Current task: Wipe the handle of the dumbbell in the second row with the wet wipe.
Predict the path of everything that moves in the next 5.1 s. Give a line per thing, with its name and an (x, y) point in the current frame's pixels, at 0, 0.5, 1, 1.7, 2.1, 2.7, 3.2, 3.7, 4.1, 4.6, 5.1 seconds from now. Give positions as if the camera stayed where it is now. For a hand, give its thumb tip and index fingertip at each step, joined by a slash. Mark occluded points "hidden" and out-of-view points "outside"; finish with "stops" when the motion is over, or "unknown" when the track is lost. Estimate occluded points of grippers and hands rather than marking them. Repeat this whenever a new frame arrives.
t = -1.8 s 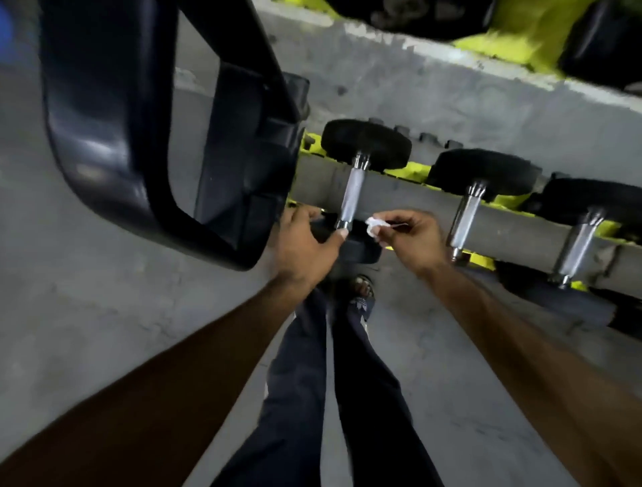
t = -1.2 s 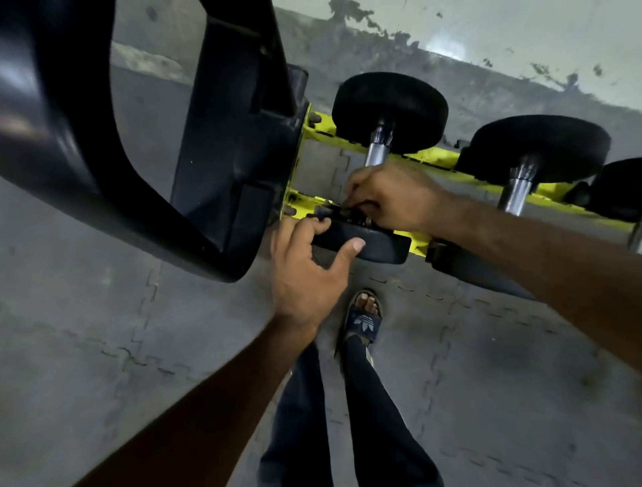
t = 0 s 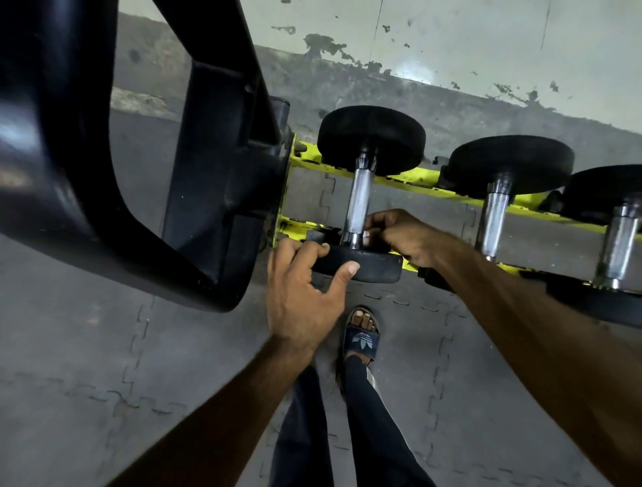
crumpled white wet wipe: (367, 235) (356, 205) (348, 229) (350, 215) (346, 198) (367, 230) (352, 213) (337, 216) (351, 218) (358, 211) (364, 204)
left hand: (353, 262)/(328, 253) (350, 266)/(333, 251) (350, 264)/(334, 250) (345, 267)/(332, 251) (345, 267)/(332, 250) (343, 265)/(332, 250) (344, 266)/(333, 248) (345, 266)/(332, 249) (345, 268)/(334, 246) (345, 267)/(342, 252) (346, 267)/(342, 252)
right hand: (366, 246)/(357, 238) (368, 213)/(356, 208) (372, 232)/(351, 229) (358, 204)/(344, 204) (357, 191)/(354, 192) (369, 241)/(362, 231) (356, 219)/(350, 212) (342, 216)/(332, 212) (373, 226)/(357, 223) (353, 202)/(343, 199) (362, 207)/(366, 200)

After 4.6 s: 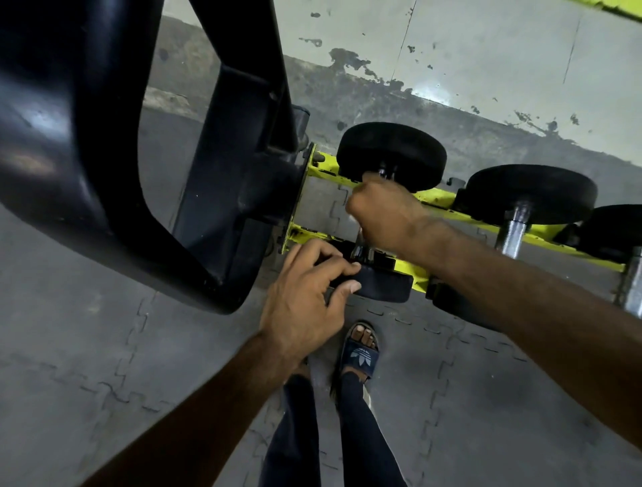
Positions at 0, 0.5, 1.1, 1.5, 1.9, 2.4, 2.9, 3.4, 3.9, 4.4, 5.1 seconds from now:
crumpled white wet wipe: (371, 226) (379, 220) (386, 225) (358, 212) (369, 190) (368, 182) (368, 175) (352, 201) (369, 218) (384, 228) (390, 208)
right hand: (367, 216)/(357, 213) (376, 223)/(381, 216) (381, 234)/(390, 222) (381, 220)/(360, 213) (373, 198)/(368, 192) (384, 193)/(381, 189) (378, 206)/(367, 194) (364, 211)/(357, 202) (374, 232)/(373, 228) (384, 229)/(379, 225) (390, 210)/(391, 197)

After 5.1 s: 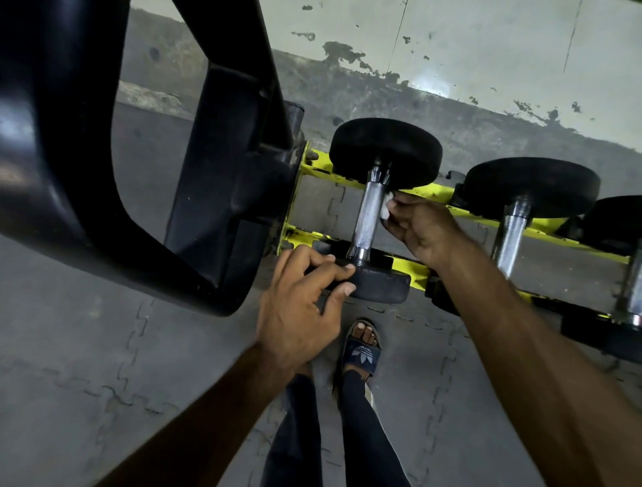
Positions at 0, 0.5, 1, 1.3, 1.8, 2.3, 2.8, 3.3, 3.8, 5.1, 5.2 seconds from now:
crumpled white wet wipe: (386, 206) (356, 193) (353, 204) (369, 208) (376, 252) (371, 251) (366, 250) (366, 230) hidden (470, 259) (497, 276)
left hand: (350, 283)/(349, 266) (350, 283)/(348, 267) (349, 282)/(349, 266) (349, 282)/(346, 267) (349, 282)/(346, 267) (349, 283)/(344, 271) (349, 282)/(348, 266) (350, 281)/(349, 266) (347, 283)/(349, 264) (437, 275)/(434, 232) (483, 287)/(479, 239)
right hand: (387, 207)/(387, 194) (376, 197)/(358, 187) (360, 201)/(345, 196) (373, 217)/(370, 210) (376, 251)/(377, 243) (345, 232)/(347, 229) (381, 256)/(364, 252) (367, 240)/(366, 231) (355, 242)/(345, 238) (473, 260)/(471, 252) (504, 277)/(510, 266)

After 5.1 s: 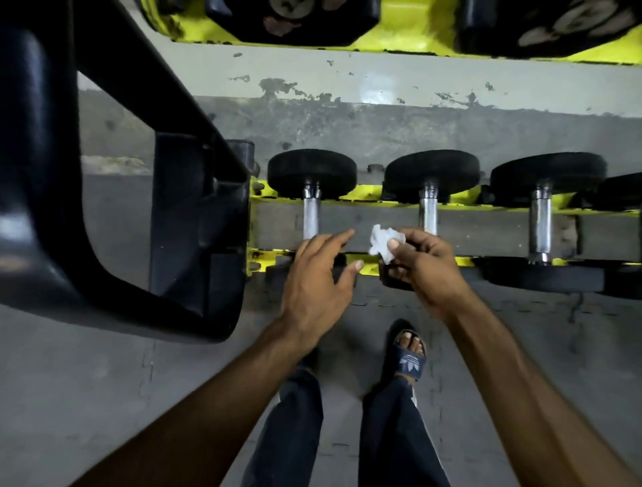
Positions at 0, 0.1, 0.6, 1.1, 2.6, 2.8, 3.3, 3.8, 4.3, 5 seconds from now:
crumpled white wet wipe: (385, 242) (406, 250) (467, 257) (436, 255) (412, 251) (437, 255) (451, 222) (426, 221) (430, 227) (436, 237)
left hand: (359, 261)/(350, 228) (394, 261)/(385, 225) (458, 254)/(455, 247) (439, 278)/(430, 260) (433, 278)/(432, 269) (433, 277)/(430, 268) (429, 279)/(429, 270) (428, 280)/(431, 272) (433, 280)/(432, 271) (434, 278)/(433, 272)
right hand: (388, 242)/(384, 237) (412, 250)/(413, 240) (477, 268)/(467, 246) (455, 257)/(442, 251) (435, 258)/(413, 256) (442, 258)/(434, 257) (443, 230)/(448, 216) (435, 222)/(428, 213) (424, 244)/(418, 238) (436, 240)/(437, 241)

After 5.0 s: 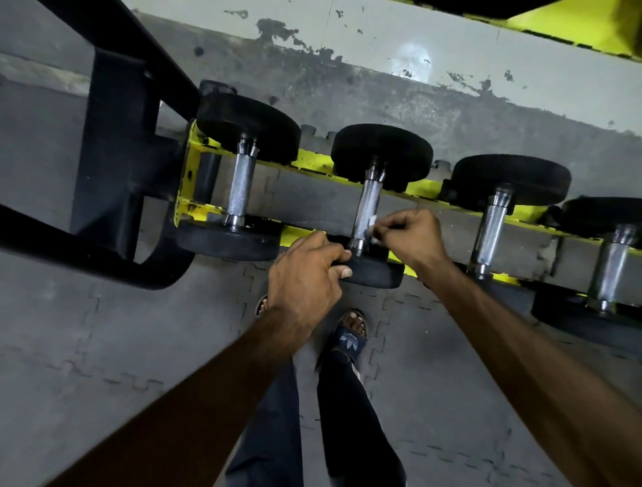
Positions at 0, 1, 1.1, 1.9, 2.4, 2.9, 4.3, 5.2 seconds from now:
crumpled white wet wipe: (372, 224) (358, 221) (360, 192) (379, 199) (381, 211) (387, 186) (380, 211) hidden
right hand: (371, 228)/(372, 229) (361, 229)/(358, 224) (364, 200)/(355, 196) (377, 203)/(384, 196) (378, 207)/(377, 200) (381, 182)/(388, 178) (373, 206)/(376, 207) (368, 196)/(357, 191)

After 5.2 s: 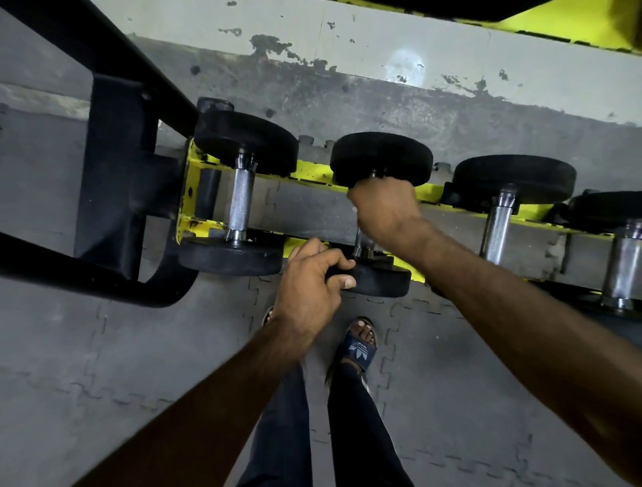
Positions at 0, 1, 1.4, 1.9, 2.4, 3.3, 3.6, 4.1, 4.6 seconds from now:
crumpled white wet wipe: hidden (382, 227) (371, 257) (376, 255) (380, 253) (360, 187) (372, 182) (377, 183) (374, 246)
right hand: (370, 204)/(358, 199) (381, 223)/(375, 219) (379, 258)/(369, 253) (350, 246)/(353, 241) (383, 261)/(381, 258) (383, 195)/(377, 190) (379, 183)/(382, 176) (381, 185)/(380, 176) (379, 248)/(377, 244)

